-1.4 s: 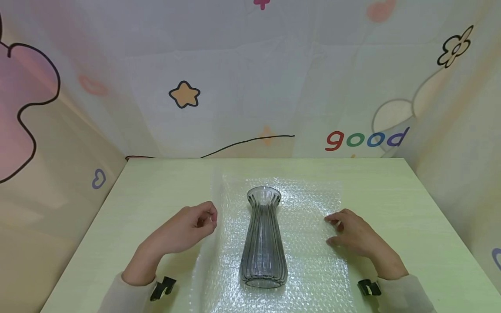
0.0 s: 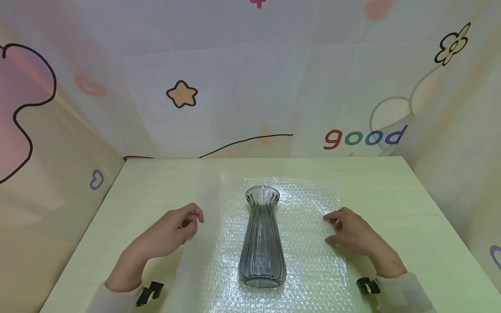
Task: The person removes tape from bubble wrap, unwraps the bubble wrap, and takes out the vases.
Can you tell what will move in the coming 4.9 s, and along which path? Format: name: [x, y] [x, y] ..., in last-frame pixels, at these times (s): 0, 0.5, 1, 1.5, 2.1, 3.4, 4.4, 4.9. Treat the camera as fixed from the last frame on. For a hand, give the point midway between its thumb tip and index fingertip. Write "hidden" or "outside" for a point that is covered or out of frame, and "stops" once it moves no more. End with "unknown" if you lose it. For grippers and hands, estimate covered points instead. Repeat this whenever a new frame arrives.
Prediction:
left hand: [204, 218] [199, 219] [195, 221] [190, 224] [186, 226] [188, 240] stops

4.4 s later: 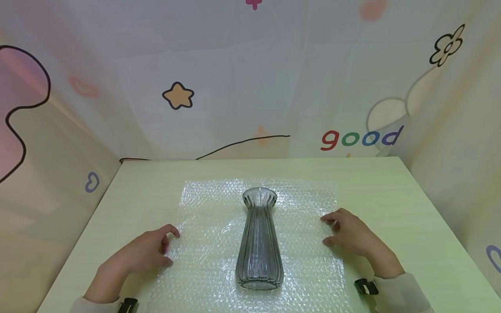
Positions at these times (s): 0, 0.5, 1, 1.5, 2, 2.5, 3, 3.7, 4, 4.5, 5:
left hand: [184, 244] [184, 245] [183, 239] [187, 236] [193, 232] [203, 225] [217, 223] [234, 219] [240, 216] [249, 218] [255, 220]
right hand: [320, 226] [320, 227] [319, 225] [320, 223] [321, 221] [316, 220] [306, 221] [293, 223] [288, 223] [279, 228] [273, 229]

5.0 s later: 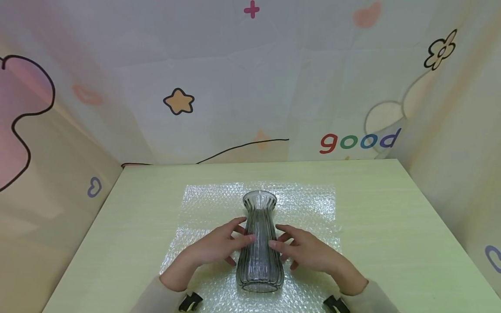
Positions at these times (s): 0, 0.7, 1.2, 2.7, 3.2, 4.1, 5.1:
ribbed gray glass vase: [260, 243] [260, 243] [259, 243] [260, 240] [263, 233] [269, 220] [271, 208]
left hand: [255, 222] [258, 225] [257, 225] [259, 221] [260, 215] [267, 203] [270, 203]
right hand: [273, 231] [270, 231] [270, 231] [270, 228] [273, 223] [280, 211] [282, 208]

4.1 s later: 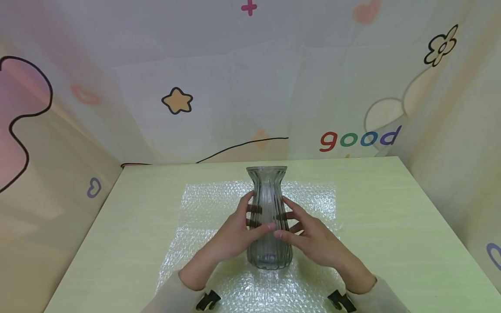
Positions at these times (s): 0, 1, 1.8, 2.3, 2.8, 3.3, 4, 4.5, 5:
ribbed gray glass vase: [268, 219] [270, 207] [272, 202] [280, 197] [294, 193] [311, 189] [331, 185] [351, 181] [364, 176]
left hand: [266, 202] [269, 202] [271, 201] [278, 196] [292, 192] [307, 188] [327, 184] [343, 178] [349, 175]
right hand: [280, 210] [281, 207] [279, 205] [286, 201] [298, 197] [313, 194] [332, 192] [350, 187] [362, 180]

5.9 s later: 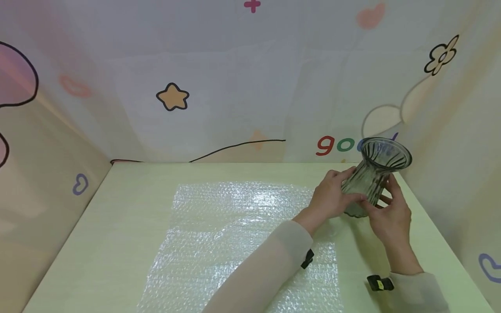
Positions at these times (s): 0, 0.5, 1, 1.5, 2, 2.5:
left hand: [356, 178] [354, 179] [356, 180] [356, 180] [353, 179] [346, 183]
right hand: [368, 182] [369, 183] [369, 182] [368, 180] [370, 185] [362, 191]

